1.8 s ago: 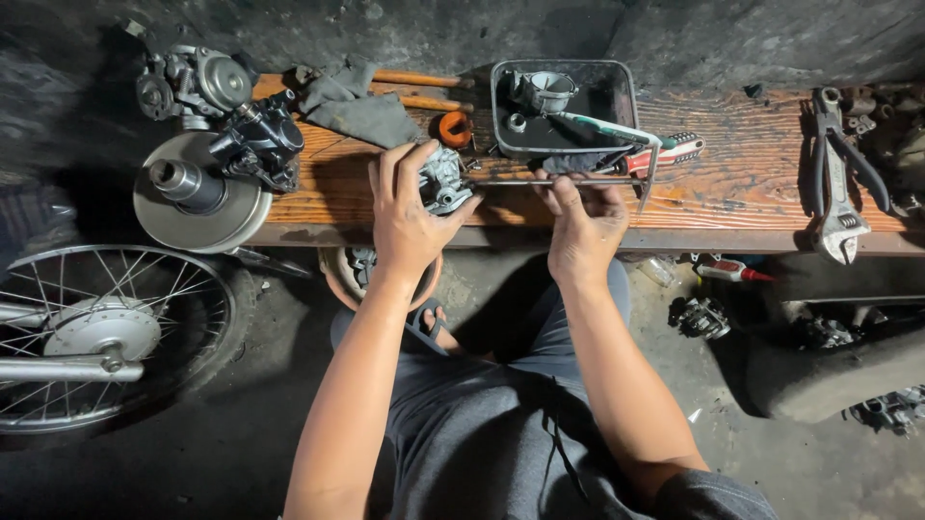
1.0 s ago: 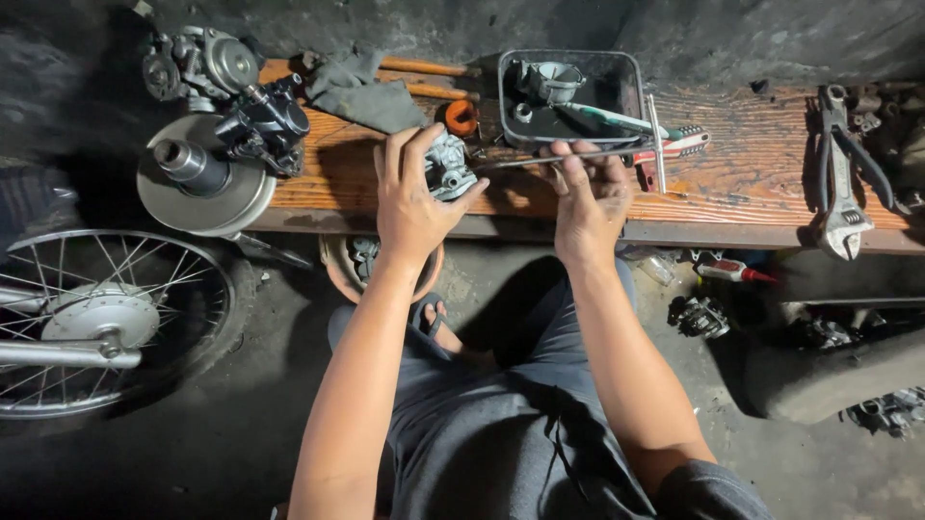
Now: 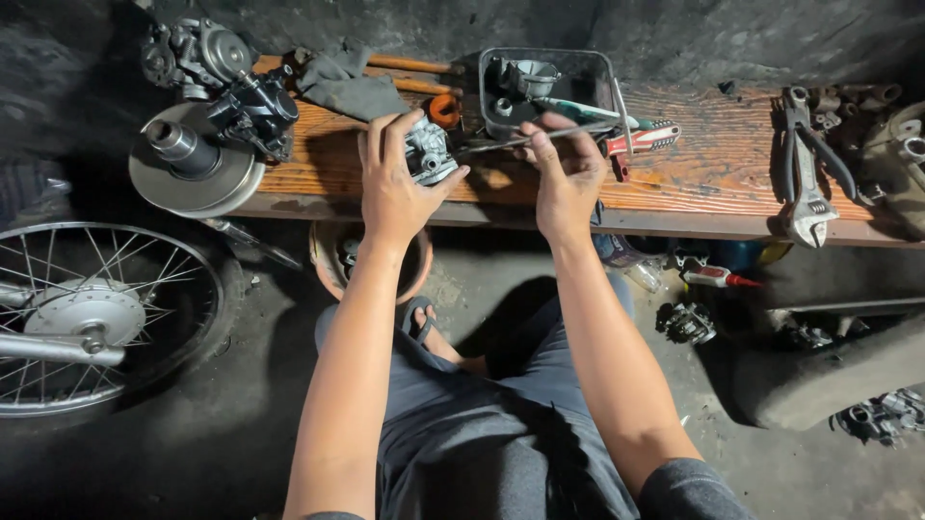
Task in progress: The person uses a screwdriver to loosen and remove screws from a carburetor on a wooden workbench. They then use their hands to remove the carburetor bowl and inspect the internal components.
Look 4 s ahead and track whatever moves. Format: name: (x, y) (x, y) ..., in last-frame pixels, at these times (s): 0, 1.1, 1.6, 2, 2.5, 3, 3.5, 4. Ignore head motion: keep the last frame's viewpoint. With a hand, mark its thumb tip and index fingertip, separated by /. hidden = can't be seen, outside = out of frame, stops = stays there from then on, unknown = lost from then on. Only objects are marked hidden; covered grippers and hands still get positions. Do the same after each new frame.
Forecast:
metal T-handle wrench: (546, 136) (547, 134) (552, 140) (558, 136) (564, 137) (561, 140) (575, 130) (488, 27)
left hand: (467, 173)/(424, 118) (465, 171)/(422, 116) (467, 172)/(441, 113) (456, 166)/(452, 149) (457, 129)/(451, 126) (456, 120)/(463, 126) (524, 137)/(523, 122) (426, 53)/(435, 37)
right hand: (539, 133)/(547, 116) (547, 133)/(561, 99) (558, 134)/(564, 114) (564, 132)/(571, 111) (563, 134)/(568, 113) (563, 135)/(568, 113) (589, 127)/(577, 112) (550, 134)/(547, 112)

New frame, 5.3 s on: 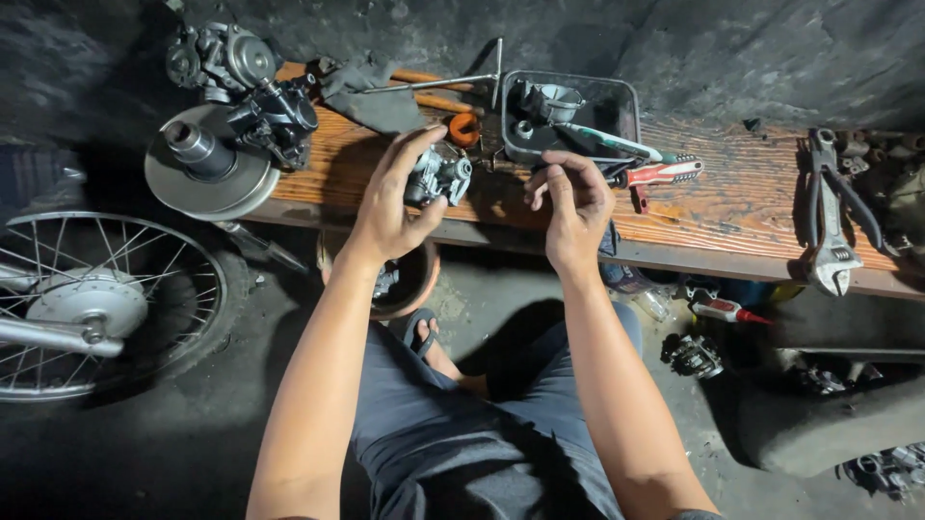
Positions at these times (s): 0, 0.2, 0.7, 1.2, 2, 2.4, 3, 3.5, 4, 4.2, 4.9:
small silver carburetor body: (438, 175) (437, 175) (443, 173) (441, 168) (454, 170) (459, 172) (455, 173) (446, 181) (449, 187) (444, 187) (442, 183)
small black round cap: hidden hidden hidden hidden hidden hidden hidden (468, 191) (478, 185) (483, 183) (498, 175)
left hand: (453, 201)/(447, 129) (445, 195)/(445, 128) (457, 203)/(438, 128) (469, 202)/(435, 127) (459, 206)/(441, 158) (464, 203)/(443, 162) (467, 202)/(441, 160) (449, 209)/(437, 151) (443, 212)/(471, 162) (456, 210)/(472, 170) (469, 203)/(464, 166)
right hand: (555, 165)/(544, 156) (553, 164)/(541, 159) (685, 174)/(703, 151) (657, 186)/(660, 168) (451, 197)/(481, 201) (449, 197)/(480, 211) (453, 203)/(487, 223) (457, 206)/(475, 208) (480, 191)/(474, 162) (475, 197)/(476, 175) (499, 186)/(497, 161)

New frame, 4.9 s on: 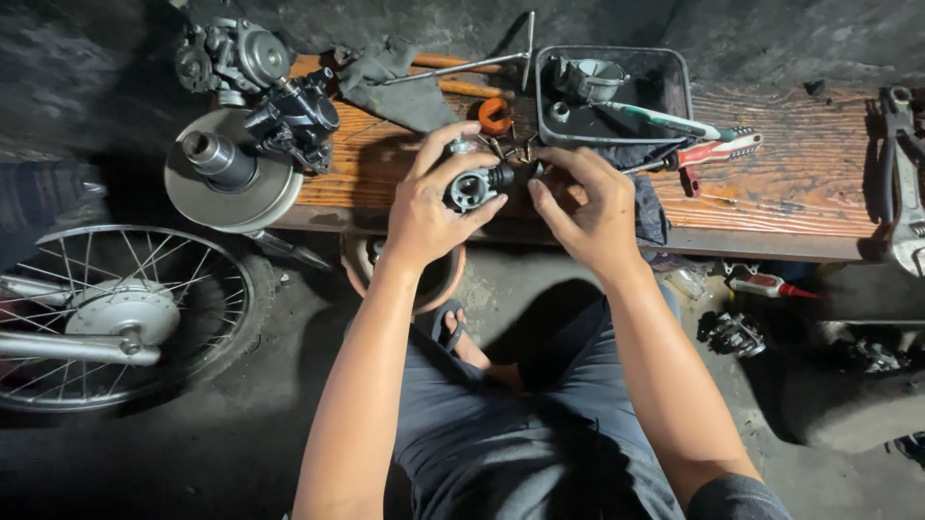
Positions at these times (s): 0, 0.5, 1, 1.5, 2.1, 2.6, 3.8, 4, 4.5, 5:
small silver carburetor body: (473, 179) (469, 179) (470, 178) (466, 176) (462, 168) (438, 170) (451, 187) (447, 184) (418, 176) (424, 173)
stars-and-stripes handled screwdriver: (702, 152) (702, 152) (696, 156) (717, 167) (564, 242) (526, 160) (516, 162) (515, 163) (522, 183) (508, 178)
left hand: (503, 201)/(499, 162) (507, 198)/(491, 161) (496, 192)/(489, 161) (498, 193)/(484, 157) (496, 180)/(481, 127) (461, 178)/(443, 131) (472, 200)/(468, 151) (474, 194)/(478, 154) (465, 172)/(450, 146) (433, 154)/(423, 144)
right hand: (539, 183)/(537, 156) (579, 188)/(579, 163) (710, 174)/(722, 127) (731, 182)/(742, 144) (576, 271)/(577, 248) (504, 172)/(515, 165) (499, 169)/(504, 155) (501, 171)/(504, 154) (500, 188)/(504, 168) (489, 193)/(491, 173)

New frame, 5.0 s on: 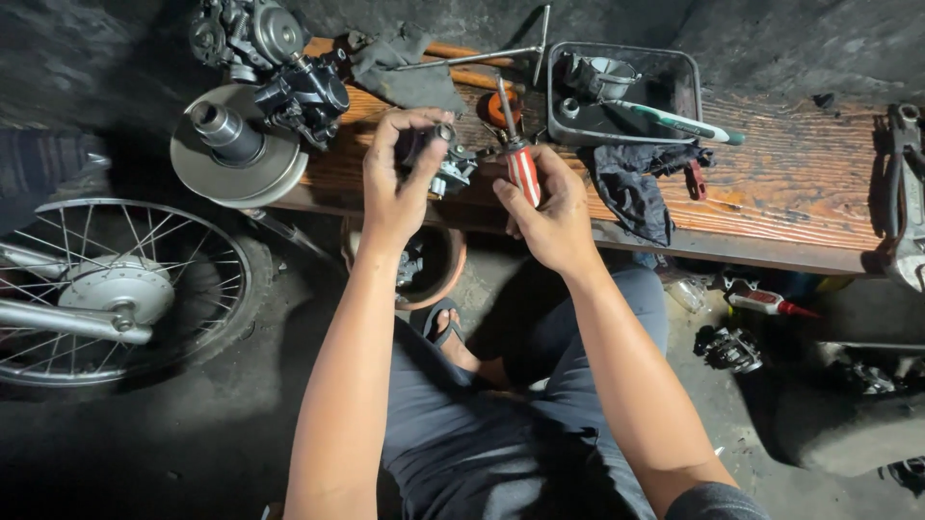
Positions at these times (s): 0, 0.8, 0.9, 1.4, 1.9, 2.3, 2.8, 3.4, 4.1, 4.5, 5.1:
small silver carburetor body: (439, 159) (439, 177) (442, 177) (444, 179) (446, 179) (450, 178) (449, 179) (460, 175) (457, 163) (459, 161) (456, 151)
stars-and-stripes handled screwdriver: (522, 170) (518, 182) (519, 182) (524, 182) (526, 182) (528, 184) (530, 186) (545, 182) (536, 186) stops
left hand: (450, 140)/(439, 130) (454, 169)/(438, 158) (444, 165)/(436, 162) (476, 180)/(447, 172) (477, 179)/(447, 174) (490, 183)/(452, 166) (491, 180)/(458, 165) (487, 194)/(464, 143) (480, 179)/(441, 130) (470, 173)/(455, 166) (469, 176)/(433, 111)
right hand: (502, 184)/(505, 164) (500, 197)/(501, 177) (501, 197)/(503, 177) (506, 197)/(505, 174) (506, 197)/(507, 174) (506, 196)/(509, 173) (507, 196)/(511, 173) (522, 193)/(521, 172) (514, 197)/(514, 171) (514, 194)/(517, 173) (505, 196)/(510, 176)

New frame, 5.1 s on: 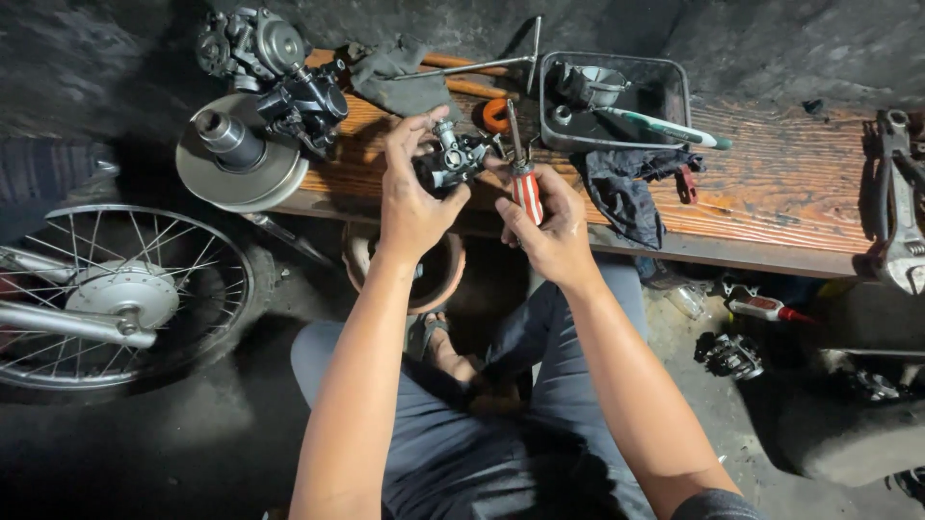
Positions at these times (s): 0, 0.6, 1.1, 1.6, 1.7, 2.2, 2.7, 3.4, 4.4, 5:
stars-and-stripes handled screwdriver: (525, 191) (527, 184) (525, 204) (527, 228) (524, 228) (520, 228) (521, 226) (523, 216) (526, 216) (532, 211)
left hand: (464, 183)/(427, 120) (486, 184)/(469, 126) (489, 172)/(472, 133) (497, 175)/(483, 129) stops
right hand: (498, 201)/(503, 182) (502, 194)/(503, 173) (517, 218)/(530, 184) (526, 249)/(537, 219) (523, 252)/(535, 222) (521, 248)/(526, 223) (535, 228)/(526, 226) (564, 222)/(570, 206) (546, 229)/(582, 183) (540, 231)/(584, 191)

